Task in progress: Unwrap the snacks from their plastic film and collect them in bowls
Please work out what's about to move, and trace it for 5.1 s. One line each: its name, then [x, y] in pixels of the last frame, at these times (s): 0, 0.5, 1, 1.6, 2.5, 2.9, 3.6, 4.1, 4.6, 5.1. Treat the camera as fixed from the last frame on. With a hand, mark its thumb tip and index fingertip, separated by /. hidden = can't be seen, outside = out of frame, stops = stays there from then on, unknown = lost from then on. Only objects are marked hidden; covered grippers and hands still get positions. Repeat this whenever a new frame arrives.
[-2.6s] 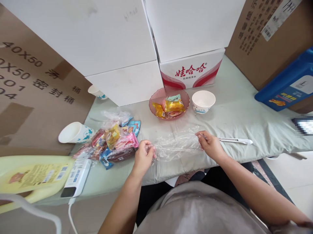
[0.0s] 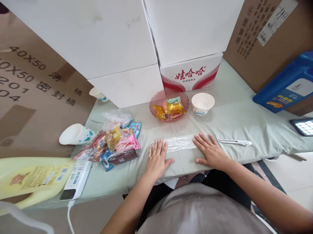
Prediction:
clear plastic film: [179, 143] [197, 168] [189, 163] [184, 149] [183, 152] [186, 153] [184, 150] [186, 148] [184, 145] hidden
left hand: [173, 157]/[168, 143] [199, 170]/[204, 160] [183, 159]/[187, 152] [184, 170]/[191, 165] [178, 145]/[182, 143] [182, 148]/[186, 145] [178, 149]/[184, 139] [182, 151]/[183, 147] [172, 146]/[178, 142] [177, 145]/[181, 145]
right hand: [194, 161]/[191, 142] [212, 187]/[204, 187] [198, 164]/[190, 163] [182, 141]/[177, 135] [185, 166]/[181, 150] [191, 168]/[187, 164] [184, 143]/[186, 144] [188, 139]/[188, 138] [188, 147]/[183, 147] [196, 111]/[197, 111]

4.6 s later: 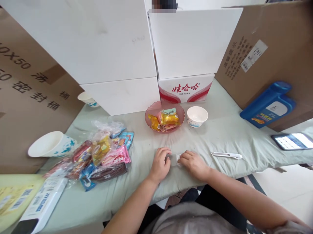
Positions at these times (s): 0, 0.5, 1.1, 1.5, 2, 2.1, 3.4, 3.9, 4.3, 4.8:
clear plastic film: [102, 148] [102, 148] [102, 142] [105, 141] [179, 161] [172, 159] [173, 163] [177, 162] [177, 170] [180, 162]
yellow snack packet: [102, 150] [102, 150] [102, 143] [100, 141] [171, 159] [173, 158] [168, 164] [177, 163] [180, 171] [169, 163]
white utility knife: [227, 155] [227, 155] [227, 155] [213, 156] [198, 156] [178, 164] [229, 158] stops
left hand: [167, 159]/[172, 155] [172, 159]/[176, 158] [124, 151]/[115, 145] [107, 145]/[100, 139] [169, 162]/[163, 153] [169, 162]/[164, 154] [147, 156]/[142, 160] [170, 173]/[173, 168] [174, 179]/[179, 171] [168, 177]/[173, 168]
right hand: [183, 160]/[178, 160] [191, 123]/[192, 122] [203, 123]/[204, 122] unknown

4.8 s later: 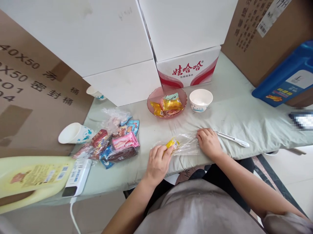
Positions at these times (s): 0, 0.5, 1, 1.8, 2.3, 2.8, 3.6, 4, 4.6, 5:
clear plastic film: [184, 145] [185, 146] [173, 142] [181, 149] [187, 144] [180, 160] [179, 164] [180, 143] [174, 138] [173, 140]
yellow snack packet: [172, 145] [172, 146] [161, 111] [166, 113] stops
left hand: [171, 157]/[176, 150] [169, 152]/[165, 143] [156, 121]/[153, 110] [168, 149]/[168, 143] [186, 163]/[188, 148] [173, 142]/[172, 133] [159, 178]/[161, 174] [156, 151]/[157, 153] [153, 143]/[149, 137] [154, 142]/[149, 135]
right hand: [197, 136]/[196, 136] [200, 135]/[199, 134] [200, 135]/[199, 135] [200, 135]/[199, 131] [176, 161]/[169, 155] [189, 143]/[187, 134] [207, 172]/[204, 170] [202, 142]/[203, 141] [194, 128]/[192, 127] [192, 128]/[192, 125]

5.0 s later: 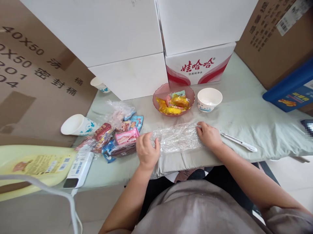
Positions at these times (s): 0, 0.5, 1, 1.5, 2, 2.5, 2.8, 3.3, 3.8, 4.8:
clear plastic film: [178, 138] [181, 137] [182, 139] [182, 141] [185, 140] [188, 149] [203, 159] [200, 145] [198, 146] [194, 138]
left hand: [158, 139]/[154, 132] [178, 148]/[177, 134] [162, 158]/[166, 155] [157, 143]/[158, 141] [177, 149]/[176, 138] [185, 158]/[185, 146] [198, 170]/[203, 162] [193, 169]/[197, 150] [197, 153]/[198, 150] [192, 145]/[195, 132]
right hand: [198, 128]/[198, 125] [189, 139]/[187, 127] [207, 151]/[203, 145] [211, 140]/[208, 139] [195, 144]/[195, 134] [209, 170]/[204, 154] [219, 185]/[210, 183] [198, 136]/[196, 130] [194, 136]/[191, 130] [199, 146]/[194, 145]

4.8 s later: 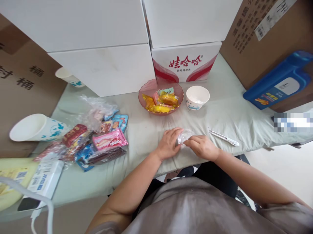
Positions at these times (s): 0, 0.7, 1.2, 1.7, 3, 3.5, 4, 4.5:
clear plastic film: [184, 137] [184, 135] [189, 118] hidden hidden hidden hidden hidden
white utility knife: [224, 138] [224, 138] [224, 138] [224, 138] [217, 135] [163, 138] [204, 131] [211, 133]
pink wafer packet: [109, 140] [109, 140] [109, 140] [109, 140] [161, 134] [160, 133] [162, 135] [174, 142]
clear plastic film: [109, 139] [109, 139] [109, 139] [109, 139] [161, 133] [160, 133] [162, 134] [159, 142]
left hand: [181, 144]/[184, 130] [179, 138]/[179, 132] [173, 137]/[177, 133] [173, 137]/[177, 133] [170, 148]/[174, 149] [157, 146]/[154, 139] [164, 143]/[158, 133] unknown
right hand: [188, 145]/[183, 144] [188, 123]/[186, 123] [192, 119]/[187, 120] [187, 102]/[190, 102] [219, 137]/[217, 131] [168, 139]/[167, 136] [201, 132]/[200, 129] [181, 138]/[178, 140]

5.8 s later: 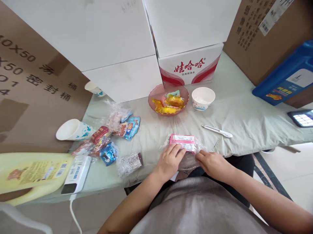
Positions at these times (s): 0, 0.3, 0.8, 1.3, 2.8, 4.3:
pink wafer packet: [182, 142] [184, 142] [179, 142] [181, 138] [172, 83] [171, 87]
clear plastic film: [187, 155] [185, 156] [193, 147] [181, 153] [174, 144] [183, 147]
left hand: [181, 155]/[187, 150] [181, 151]/[183, 135] [170, 145]/[172, 137] [176, 147]/[178, 136] [177, 97]/[180, 95] [163, 155]/[165, 155]
right hand: [200, 160]/[198, 161] [194, 153]/[192, 139] [210, 140]/[207, 138] [187, 151]/[189, 132] [188, 150]/[188, 134] [214, 155]/[208, 155]

